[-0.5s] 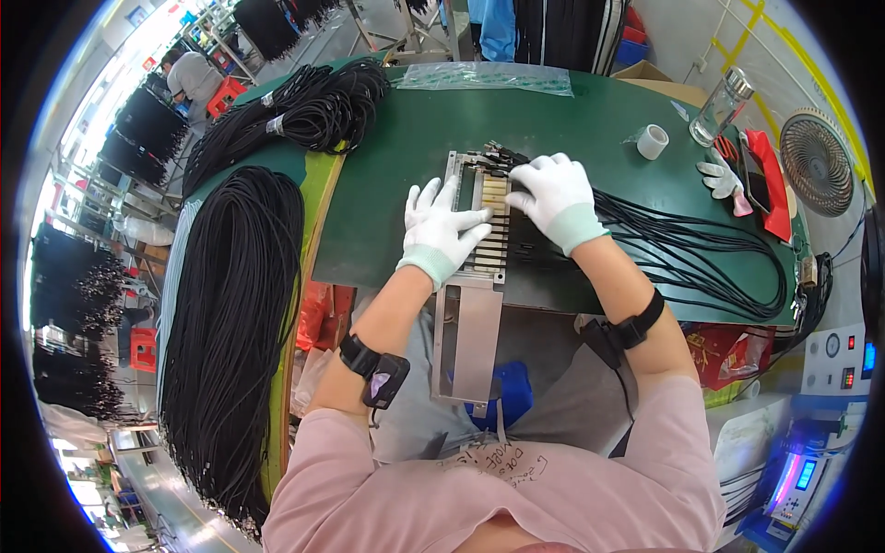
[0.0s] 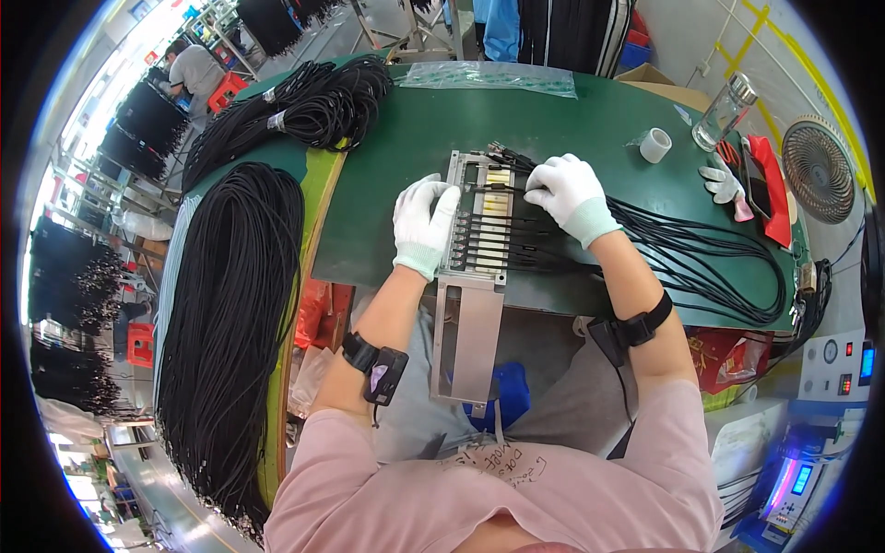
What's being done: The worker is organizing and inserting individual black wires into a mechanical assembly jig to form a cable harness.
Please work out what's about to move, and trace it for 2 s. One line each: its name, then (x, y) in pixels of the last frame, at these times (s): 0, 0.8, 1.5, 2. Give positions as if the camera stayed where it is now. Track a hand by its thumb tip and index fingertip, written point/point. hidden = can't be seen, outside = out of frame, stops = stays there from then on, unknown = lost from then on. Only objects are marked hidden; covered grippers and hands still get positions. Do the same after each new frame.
black cable with connector: (512, 189) (505, 207) stops
left hand: (457, 197)/(452, 197) (441, 194)/(438, 193) (483, 217)/(482, 199) (471, 203)/(464, 196)

